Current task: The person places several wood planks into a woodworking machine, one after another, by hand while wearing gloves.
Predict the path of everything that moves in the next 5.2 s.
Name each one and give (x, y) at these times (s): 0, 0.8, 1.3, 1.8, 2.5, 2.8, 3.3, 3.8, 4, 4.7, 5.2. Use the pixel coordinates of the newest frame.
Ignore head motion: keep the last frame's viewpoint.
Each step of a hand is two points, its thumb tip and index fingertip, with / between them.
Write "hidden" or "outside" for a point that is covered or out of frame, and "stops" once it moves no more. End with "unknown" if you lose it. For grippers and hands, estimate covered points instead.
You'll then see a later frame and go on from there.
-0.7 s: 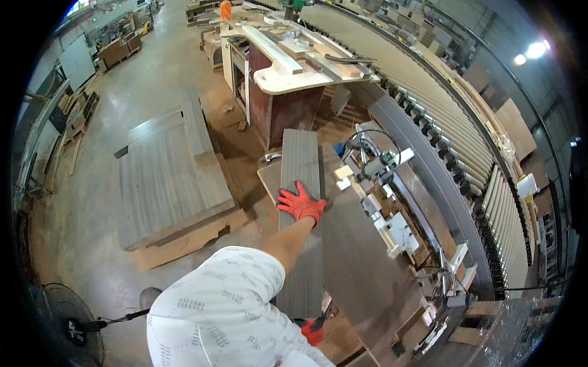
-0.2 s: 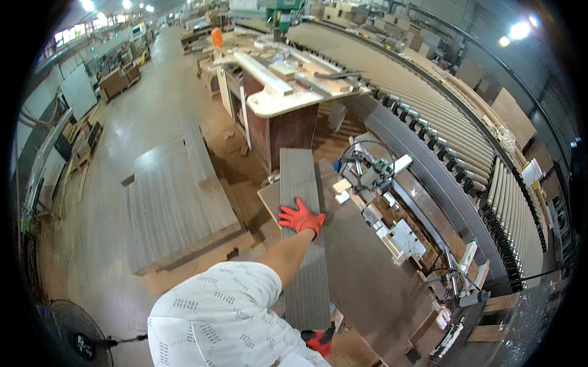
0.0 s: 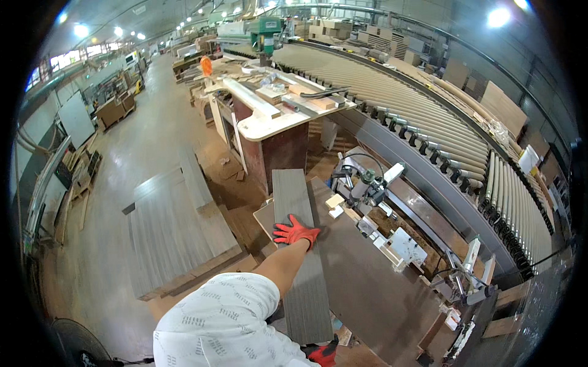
bundle of grey wood planks: (300, 252) (303, 257) (290, 259) (242, 260) (164, 229) (169, 220) (176, 191) (189, 186) (186, 192) stops
left hand: (319, 229)/(288, 215) (317, 224)/(281, 219) (265, 227)/(282, 226) (211, 232)/(234, 219) (133, 221)/(145, 208) (152, 217)/(164, 212) (169, 182)/(174, 181) (181, 174)/(186, 173) (178, 176)/(183, 175) (185, 204)/(195, 204) (182, 200)/(193, 201)
right hand: (305, 338)/(323, 326) (343, 332)/(362, 318) outside/(369, 354) outside/(354, 340) (248, 321)/(275, 284) (222, 291)/(239, 270) (194, 236)/(200, 228) (203, 230)/(213, 224) (203, 224)/(208, 225) (214, 193)/(213, 196) (214, 197)/(211, 200)

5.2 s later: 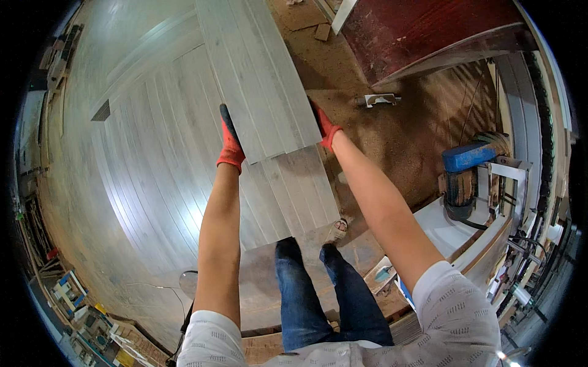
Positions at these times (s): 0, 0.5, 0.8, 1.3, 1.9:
bundle of grey wood planks: (230, 73) (235, 78) (236, 63) (213, 56) (196, 48)
left hand: (222, 105)/(247, 100) (232, 117)/(251, 110) (240, 115)/(251, 110) (168, 43)/(192, 43) (184, 4)/(195, 7)
right hand: (307, 101)/(293, 103) (316, 112)/(305, 115) (321, 110)/(309, 115) (292, 17)/(284, 24) outside/(238, 13)

